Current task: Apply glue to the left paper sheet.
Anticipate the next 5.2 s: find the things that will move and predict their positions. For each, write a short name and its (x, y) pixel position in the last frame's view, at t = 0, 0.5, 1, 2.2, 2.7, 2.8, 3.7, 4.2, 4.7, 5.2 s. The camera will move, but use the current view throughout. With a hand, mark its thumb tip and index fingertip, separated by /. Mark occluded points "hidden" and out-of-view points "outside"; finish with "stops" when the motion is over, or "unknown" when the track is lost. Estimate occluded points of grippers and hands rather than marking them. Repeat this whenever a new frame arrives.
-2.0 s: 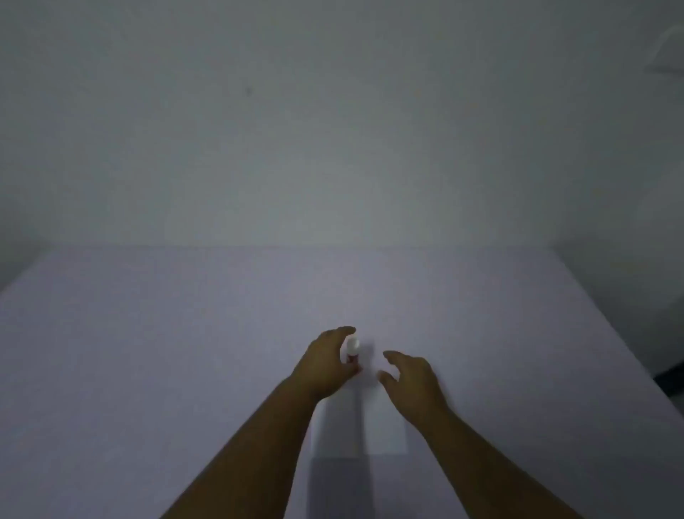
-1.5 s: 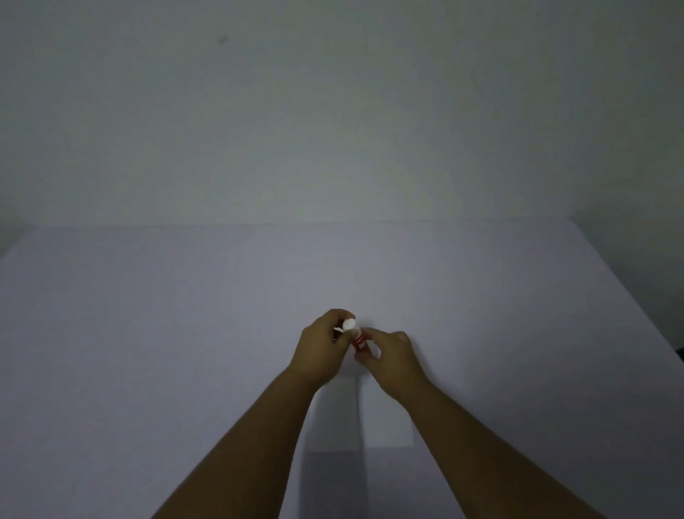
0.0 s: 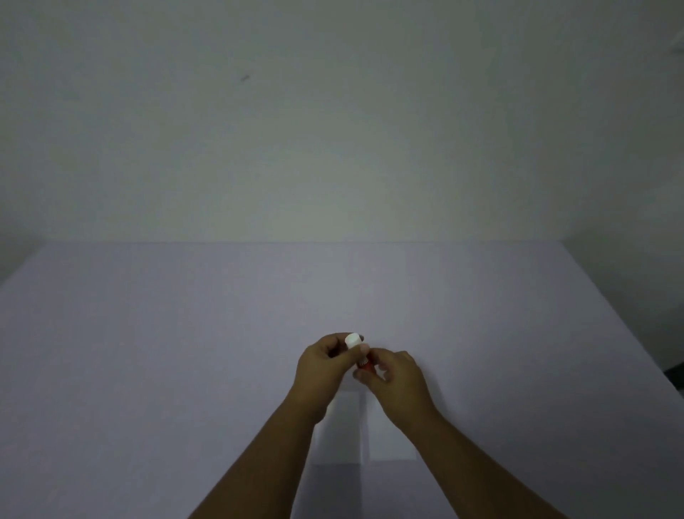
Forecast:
red glue stick: (362, 356) (374, 384) (375, 397) (380, 390) (378, 390) (377, 389) (397, 396) (354, 423) (343, 408) (348, 427)
left hand: (364, 346)/(362, 336) (363, 362)/(368, 353) (367, 372)/(371, 365) (372, 364)/(379, 357) (369, 364)/(376, 358) (367, 362)/(375, 358) (322, 432)/(318, 396) (333, 460)/(322, 398) stops
right hand: (354, 367)/(351, 359) (395, 392)/(376, 390) (395, 403)/(371, 416) (396, 397)/(376, 420) (400, 388)/(373, 428) (397, 394)/(369, 412) (404, 402)/(399, 397) (354, 420)/(357, 414) (341, 408)/(342, 398) (348, 426)/(347, 417)

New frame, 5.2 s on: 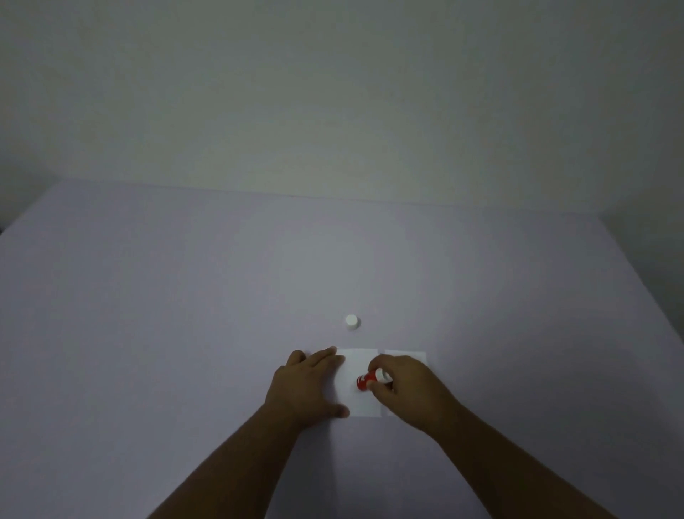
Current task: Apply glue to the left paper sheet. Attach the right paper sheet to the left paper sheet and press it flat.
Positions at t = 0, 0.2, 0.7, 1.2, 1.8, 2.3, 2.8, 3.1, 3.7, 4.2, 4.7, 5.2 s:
red glue stick: (371, 379) (377, 350) (382, 368) (388, 358) (373, 388) (387, 393) (418, 336) (401, 303) (376, 308) stops
white paper sheet: (357, 382) (357, 382) (357, 382) (357, 382) (357, 382) (357, 382) (357, 382) (357, 382) (357, 382) (357, 382) (356, 379) (366, 371)
left hand: (349, 410)/(339, 350) (349, 408)/(341, 349) (351, 410)/(344, 350) (350, 410)/(343, 351) (350, 410)/(343, 351) (349, 412)/(343, 352) (347, 419)/(341, 358) (349, 411)/(344, 351) (347, 410)/(341, 352) (343, 403)/(338, 349) (345, 399)/(339, 352) (343, 377)/(347, 384)
right hand: (370, 378)/(369, 370) (375, 348)/(377, 341) (380, 364)/(382, 357) (384, 357)/(389, 355) (371, 387)/(372, 381) (385, 392)/(385, 386) (428, 339)/(421, 338) (398, 315)/(398, 303) (372, 313)/(379, 308) (394, 343)/(391, 334) (379, 387)/(378, 403) (391, 381)/(389, 388)

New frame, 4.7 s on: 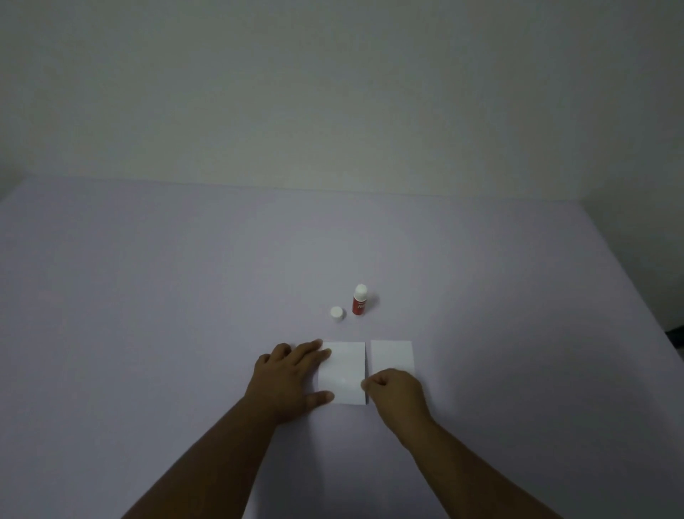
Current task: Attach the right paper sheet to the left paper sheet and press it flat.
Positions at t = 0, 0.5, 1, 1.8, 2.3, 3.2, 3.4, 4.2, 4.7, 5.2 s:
white paper sheet: (342, 372) (351, 363) (376, 362) (389, 371) (400, 370) (398, 375) stops
left hand: (331, 392)/(325, 346) (328, 370)/(333, 377) (367, 370)/(373, 371) (366, 370)/(369, 378) (376, 373)/(378, 385) (374, 375)/(375, 389) (374, 374)/(372, 388) (373, 376)/(366, 384) (381, 379)/(377, 342) (389, 398)/(380, 340)
right hand: (364, 379)/(364, 395) (376, 372)/(374, 380) (390, 370)/(379, 362) (413, 377)/(411, 386) (422, 373)/(431, 388) (419, 377)/(433, 388) (418, 377)/(433, 389) (415, 379)/(426, 386) (417, 374)/(403, 352) (422, 382)/(391, 346)

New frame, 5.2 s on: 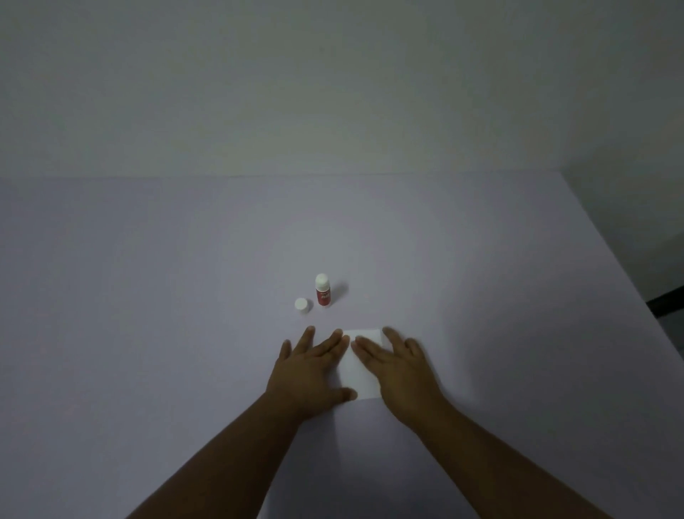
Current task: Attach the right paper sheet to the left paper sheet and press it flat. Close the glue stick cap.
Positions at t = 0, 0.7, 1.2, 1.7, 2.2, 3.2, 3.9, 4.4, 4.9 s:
red glue stick: (323, 290) (323, 290) (323, 290) (323, 290) (323, 290) (323, 290) (323, 290) (340, 295) (344, 289)
left hand: (353, 389)/(344, 330) (350, 390)/(340, 332) (352, 390)/(342, 331) (351, 389)/(341, 331) (351, 392)/(341, 333) (355, 398)/(345, 340) (322, 310)/(299, 295) (340, 289)/(341, 292) (339, 278)/(339, 290)
right hand: (387, 370)/(354, 336) (405, 418)/(363, 392) (417, 411)/(375, 389) (414, 388)/(374, 356) (395, 354)/(365, 320) (380, 378)/(375, 359) (372, 359)/(366, 344) (364, 314)/(364, 307) (347, 308)/(363, 300)

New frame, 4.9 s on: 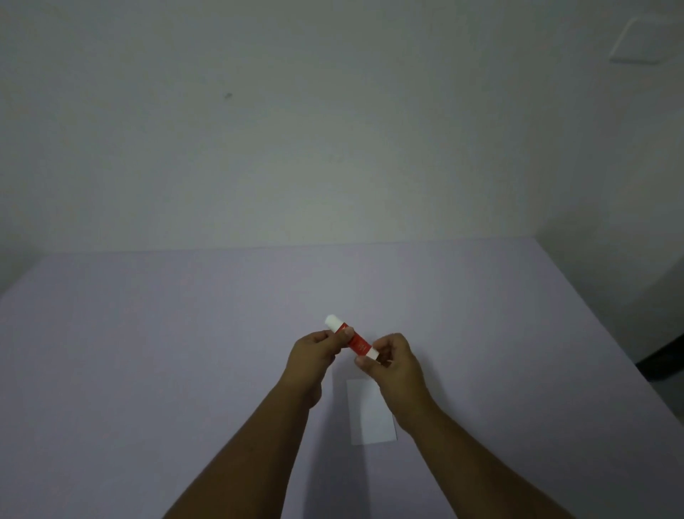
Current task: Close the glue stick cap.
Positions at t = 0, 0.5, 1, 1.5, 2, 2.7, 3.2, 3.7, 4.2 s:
red glue stick: (353, 338) (353, 348) (351, 351) (351, 353) (349, 355) (363, 361) (366, 368) (365, 364) (362, 344)
white glue stick cap: hidden hidden hidden hidden hidden (313, 356) (338, 345) (346, 342) (362, 331)
left hand: (349, 329)/(349, 340) (351, 337)/(349, 342) (349, 340)/(346, 343) (348, 341)/(346, 343) (350, 338)/(339, 355) (311, 373)/(309, 352) (331, 343)/(335, 343) (341, 335)/(346, 334) (335, 327)/(339, 316)
right hand: (356, 355)/(369, 348) (373, 356)/(365, 364) (356, 371)/(363, 365) (370, 359)/(362, 368) (352, 374)/(362, 362) (372, 376)/(368, 374) (377, 382)/(373, 378) (372, 371)/(369, 369) (356, 357)/(359, 349)

